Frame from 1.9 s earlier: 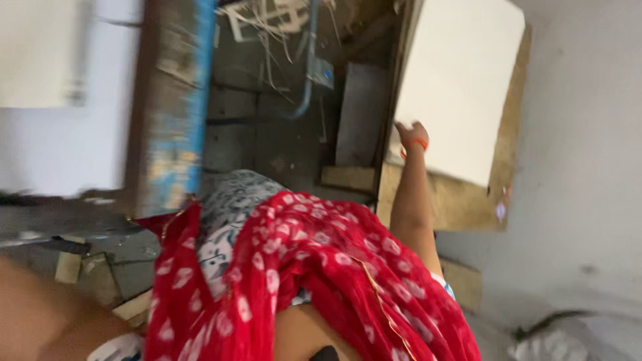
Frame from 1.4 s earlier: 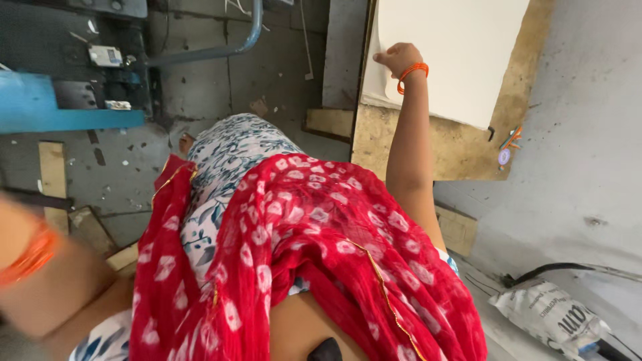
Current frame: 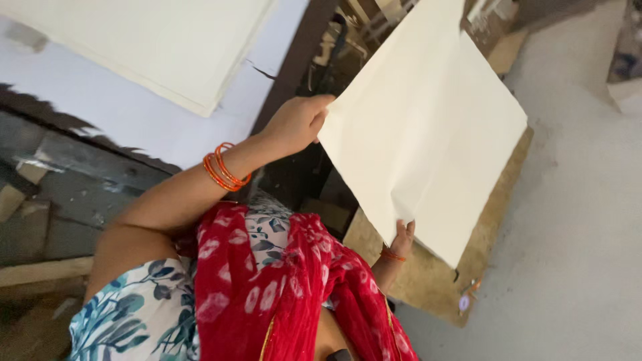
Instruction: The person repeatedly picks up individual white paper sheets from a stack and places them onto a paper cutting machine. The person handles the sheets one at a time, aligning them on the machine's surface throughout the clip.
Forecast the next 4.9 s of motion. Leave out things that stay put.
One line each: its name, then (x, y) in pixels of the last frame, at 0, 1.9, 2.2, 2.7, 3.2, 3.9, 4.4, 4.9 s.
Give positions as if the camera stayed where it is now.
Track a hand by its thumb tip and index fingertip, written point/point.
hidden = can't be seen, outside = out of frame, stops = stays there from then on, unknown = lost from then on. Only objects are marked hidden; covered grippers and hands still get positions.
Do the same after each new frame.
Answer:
white paper sheet: hidden (449, 197) (438, 195) (434, 189) (426, 177) (440, 158) (422, 174) (416, 173)
right hand: (402, 208)/(409, 196) (392, 177)/(399, 180) (370, 172)/(386, 182) (367, 168)/(378, 169) (362, 158)/(374, 160) (439, 231)/(448, 239) (423, 229)/(447, 232) (354, 164)/(358, 167)

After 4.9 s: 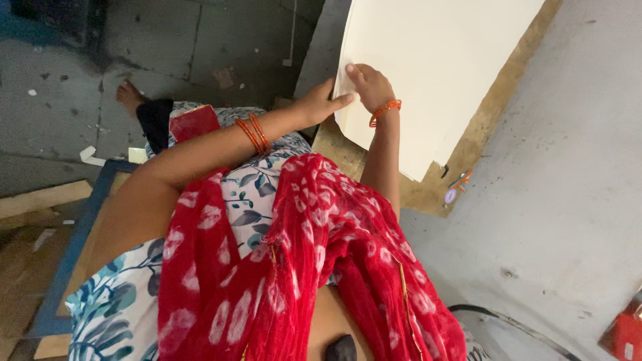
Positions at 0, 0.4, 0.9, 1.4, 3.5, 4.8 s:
white paper sheet: (426, 70) (412, 67) (428, 66) (443, 36) hidden hidden
white paper sheet: hidden hidden hidden hidden (471, 106) (431, 83)
left hand: (346, 97)/(346, 81) (303, 67)/(311, 59) (311, 82)/(315, 74) (314, 49)/(314, 41) unknown
right hand: (347, 67)/(352, 69) (326, 114)/(328, 110) (368, 107)/(378, 100) (425, 142)/(413, 134) (397, 90)/(405, 94) (329, 63)/(353, 64)

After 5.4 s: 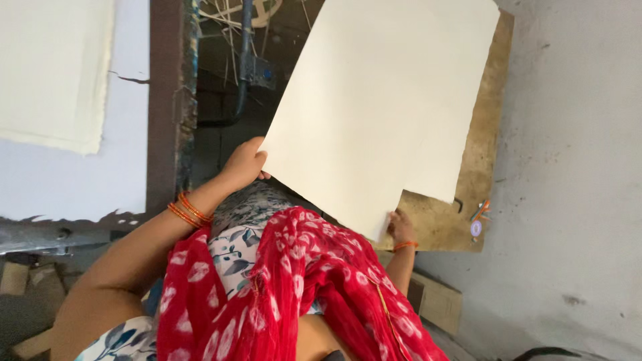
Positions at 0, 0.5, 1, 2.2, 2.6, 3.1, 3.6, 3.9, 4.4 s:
white paper sheet: (361, 110) outside outside hidden hidden hidden (54, 33) hidden hidden
white paper sheet: hidden hidden hidden (436, 150) (412, 149) (400, 126) (374, 101) (332, 34) outside
left hand: (264, 149)/(274, 143) (84, 19)/(94, 2) outside (143, 139)/(120, 113) (327, 161)/(330, 153) (335, 153)/(335, 145) (275, 130)/(284, 123) (190, 47)/(203, 33) outside
right hand: (388, 200)/(388, 194) (358, 123)/(362, 101) (233, 82)/(228, 66) (369, 147)/(380, 149) (345, 141)/(355, 141) (318, 129)/(337, 123) (384, 195)/(390, 191) (382, 152)/(385, 135) (232, 56)/(229, 43)

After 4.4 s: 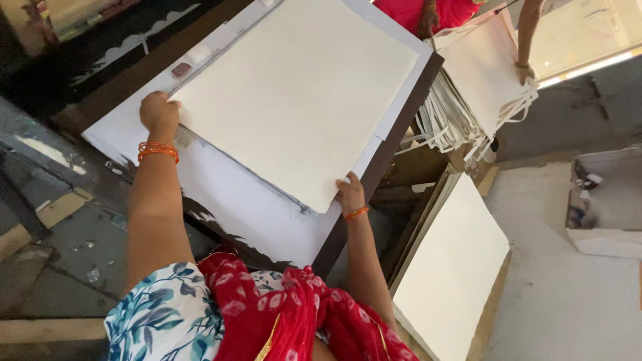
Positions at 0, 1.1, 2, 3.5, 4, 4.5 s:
white paper sheet: hidden (457, 317) (431, 287) (289, 101) hidden hidden
white paper sheet: hidden hidden hidden hidden (485, 295) (462, 320)
left hand: (178, 100)/(166, 100) (282, 196)/(282, 174) (364, 281)/(365, 270) (170, 102)/(157, 100) unknown
right hand: (338, 178)/(338, 170) (400, 284)/(409, 295) (371, 255)/(380, 261) (345, 188)/(343, 180) (424, 280)/(442, 293) (406, 287)/(412, 294)

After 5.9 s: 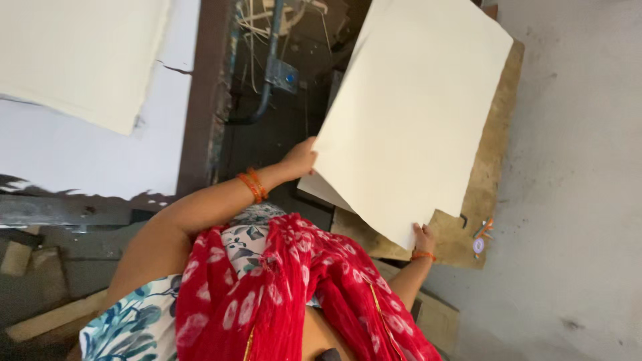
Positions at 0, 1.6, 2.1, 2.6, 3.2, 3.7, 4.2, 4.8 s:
white paper sheet: (401, 115) hidden hidden hidden (26, 53) (26, 53) hidden hidden
white paper sheet: hidden (452, 143) (444, 155) (412, 132) (403, 108) (400, 102) (385, 103) (389, 108)
stack of white paper sheets: (436, 125) (436, 125) (436, 125) (436, 125) (403, 110) (401, 106) (392, 109) (387, 114)
right hand: (411, 204)/(420, 204) (378, 169)/(404, 145) (383, 127)/(402, 124) (397, 171)/(426, 172) (380, 168)/(414, 163) (452, 180)/(441, 189) (441, 173)/(428, 191) (435, 185)/(421, 194)

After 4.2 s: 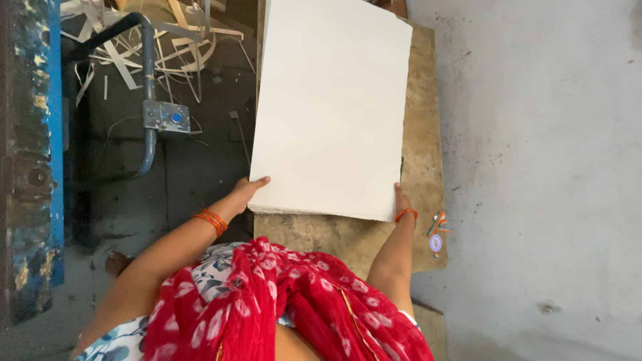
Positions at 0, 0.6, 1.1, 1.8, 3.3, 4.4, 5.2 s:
white paper sheet: (331, 112) (335, 116) (335, 128) (346, 165) (350, 174) (344, 166) (336, 129)
stack of white paper sheets: (331, 115) (328, 122) (325, 133) (337, 166) stops
left hand: (270, 182)/(270, 184) (270, 169)/(267, 169) (281, 223)/(284, 219) (284, 223)/(288, 217) (292, 204)/(298, 202) (266, 213)/(270, 203) (255, 127)/(262, 111)
right hand: (394, 164)/(388, 184) (392, 176)/(383, 188) (394, 187)/(406, 205) (366, 180)/(397, 180) (286, 193)/(297, 172) (357, 206)/(364, 196) (358, 207)/(360, 194)

